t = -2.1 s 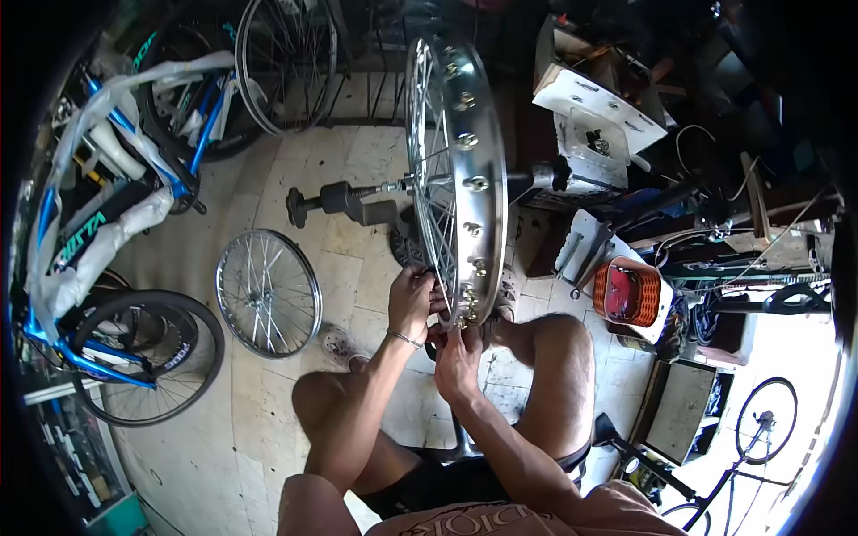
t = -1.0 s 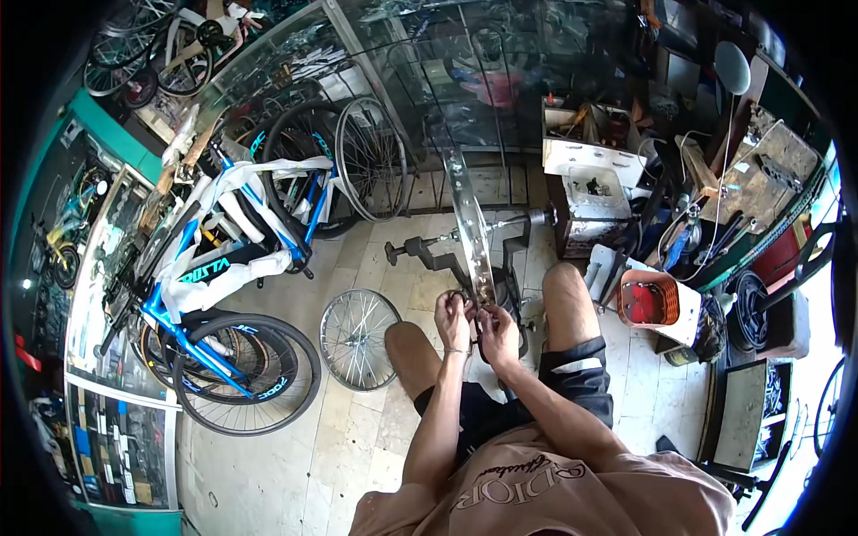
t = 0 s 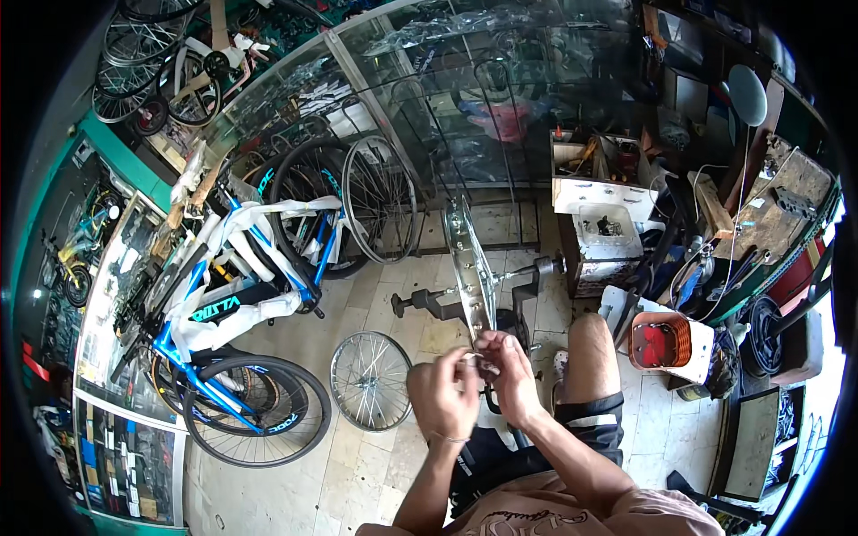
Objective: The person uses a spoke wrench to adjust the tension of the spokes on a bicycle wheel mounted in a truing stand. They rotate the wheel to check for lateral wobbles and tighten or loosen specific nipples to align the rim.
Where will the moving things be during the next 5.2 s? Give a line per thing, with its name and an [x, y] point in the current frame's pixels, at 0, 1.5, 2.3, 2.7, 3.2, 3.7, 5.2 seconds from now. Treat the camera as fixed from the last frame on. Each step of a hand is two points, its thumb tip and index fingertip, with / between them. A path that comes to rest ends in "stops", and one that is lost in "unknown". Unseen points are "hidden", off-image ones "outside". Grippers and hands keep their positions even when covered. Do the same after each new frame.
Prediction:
small metal spoke wrench: [476, 360] [468, 240] hidden hidden hidden hidden hidden
left hand: [467, 364]/[458, 351] [505, 326]/[476, 305] [393, 323]/[398, 313] [469, 300]/[444, 274] [456, 310]/[432, 282] [465, 327]/[466, 311] [456, 314]/[453, 285]
right hand: [509, 338]/[488, 338] [476, 243]/[468, 237] [456, 235]/[463, 209] [462, 251]/[466, 212] [466, 250]/[466, 223] [452, 223]/[468, 229] [459, 235]/[468, 242]

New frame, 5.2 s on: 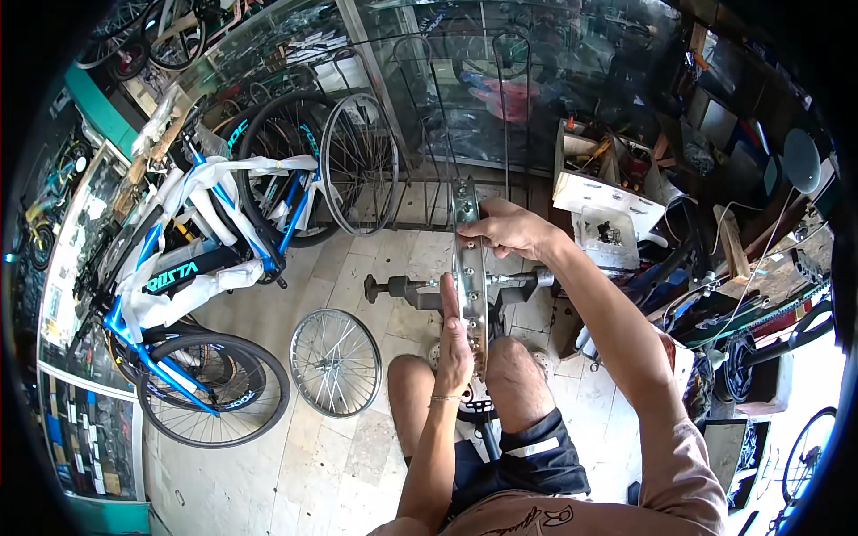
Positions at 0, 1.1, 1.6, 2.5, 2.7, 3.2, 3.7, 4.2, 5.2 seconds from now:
silver spoked bicycle wheel: [469, 277] [472, 276] [465, 280] [472, 282] [472, 282] [472, 273] [475, 257] [483, 258] [460, 274]
left hand: [450, 326]/[444, 283] [432, 329]/[432, 302] [429, 298]/[404, 266] [398, 290]/[377, 257] [388, 297]/[367, 267] [459, 296]/[414, 263] [487, 319]/[447, 278] [490, 291]/[448, 241] [450, 293]/[418, 258]
right hand: [462, 228]/[470, 237] [487, 196]/[494, 239] [531, 192]/[520, 230] [510, 210]/[502, 239] [540, 210]/[527, 235] [547, 269]/[557, 253] [555, 269]/[559, 254] [561, 267]/[570, 256] [545, 268]/[560, 258]

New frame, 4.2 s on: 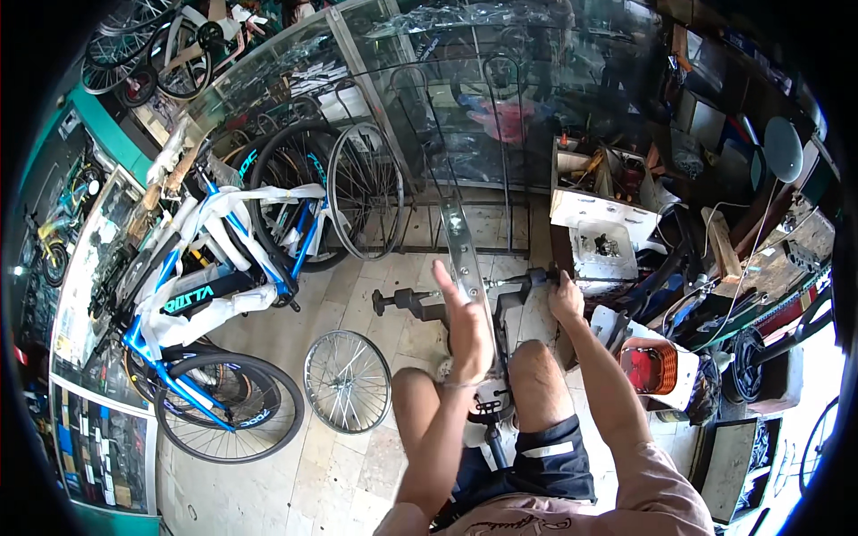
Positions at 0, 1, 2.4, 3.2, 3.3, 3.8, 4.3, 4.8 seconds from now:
silver spoked bicycle wheel: [466, 280] [448, 296] stops
left hand: [472, 310]/[435, 267] [438, 314]/[411, 283] [417, 299]/[434, 267] [456, 308]/[446, 298] [450, 308]/[444, 300] [450, 314]/[449, 303] [456, 337]/[452, 330] [461, 349]/[453, 341]
right hand: [552, 284]/[560, 273] [536, 286]/[551, 275] [456, 285]/[469, 283] [448, 284]/[459, 282] [447, 289]/[460, 286] [450, 342]/[461, 340] [474, 311]/[478, 309] [448, 293]/[461, 288]

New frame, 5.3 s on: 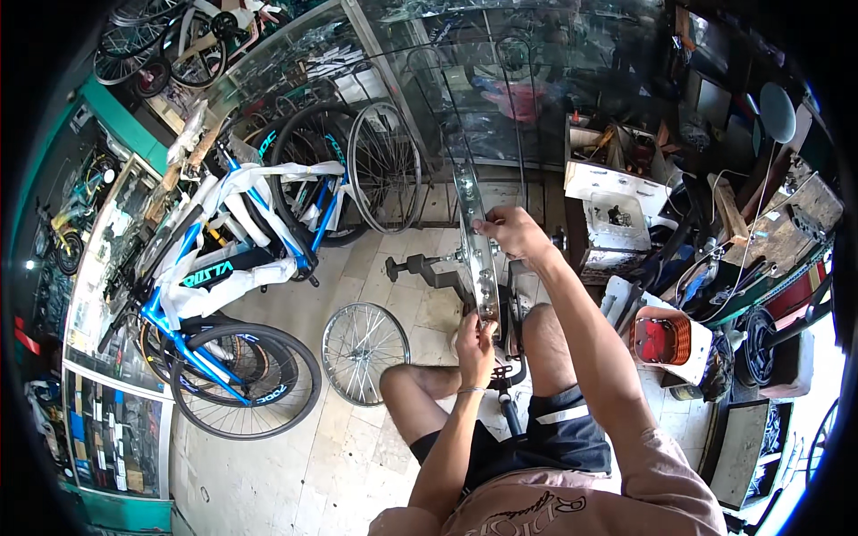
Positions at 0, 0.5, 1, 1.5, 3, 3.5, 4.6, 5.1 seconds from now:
left hand: [491, 323]/[483, 316] [492, 319]/[484, 311] [489, 299]/[477, 299] [473, 208]/[459, 224] [478, 254]/[478, 255] [391, 265]/[408, 258] [357, 285]/[370, 265] [491, 321]/[474, 298]
right hand: [474, 226]/[487, 233] [467, 214]/[485, 222] [469, 200]/[479, 216] [480, 210]/[465, 221] [524, 221]/[516, 229] [610, 208]/[601, 216] [579, 231]/[575, 234] [602, 245]/[591, 248]

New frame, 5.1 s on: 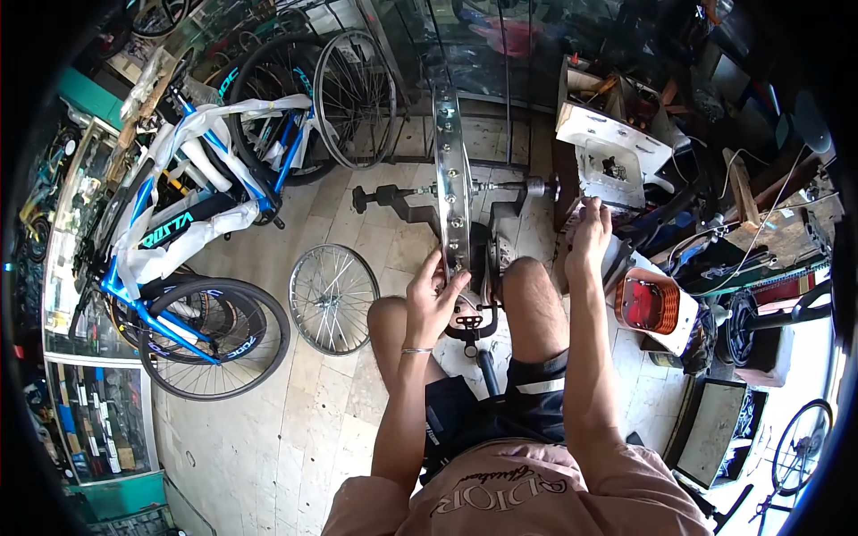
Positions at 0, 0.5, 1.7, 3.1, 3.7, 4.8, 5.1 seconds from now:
small metal spoke wrench: hidden hidden [449, 265] [470, 260] [448, 259] [450, 266] [452, 297]
left hand: [466, 275]/[447, 247] [451, 266]/[443, 249] [444, 240]/[443, 232] [452, 254]/[444, 237] [443, 228]/[441, 224] [444, 245]/[445, 238] [445, 288]/[440, 282]
right hand: [597, 199]/[583, 200] [503, 237]/[497, 242] [452, 263]/[460, 265] [485, 255]/[464, 264] [444, 257]/[457, 259] [449, 267]/[458, 266] [451, 299]/[459, 291]

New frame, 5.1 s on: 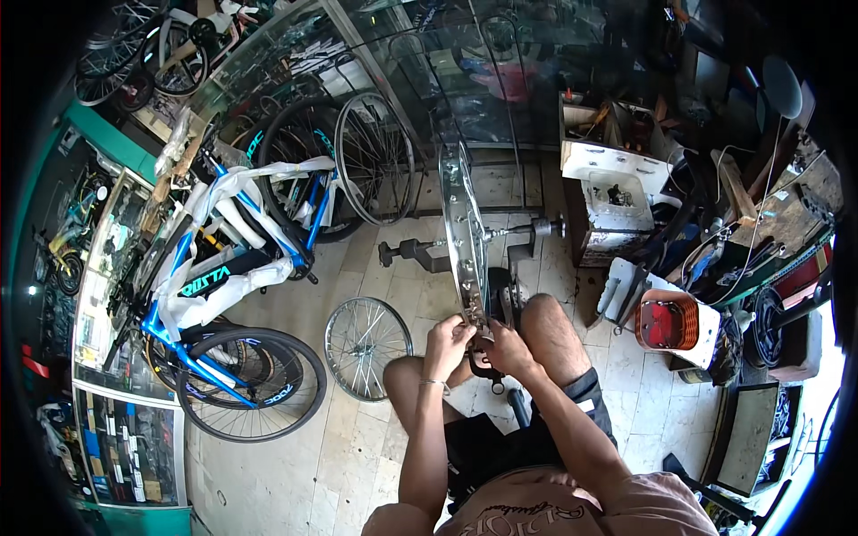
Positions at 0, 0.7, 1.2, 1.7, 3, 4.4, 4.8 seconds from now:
left hand: [473, 327]/[469, 323] [454, 216]/[462, 221] [460, 217]/[451, 230] [458, 228]/[454, 235] [475, 319]/[476, 312] [458, 295]/[457, 279] [470, 284]/[470, 280]
right hand: [480, 338]/[488, 330] [482, 340]/[490, 321] [483, 343]/[490, 327] [483, 347]/[489, 326] [501, 321]/[501, 315] [502, 236]/[503, 242] [536, 247]/[527, 257]

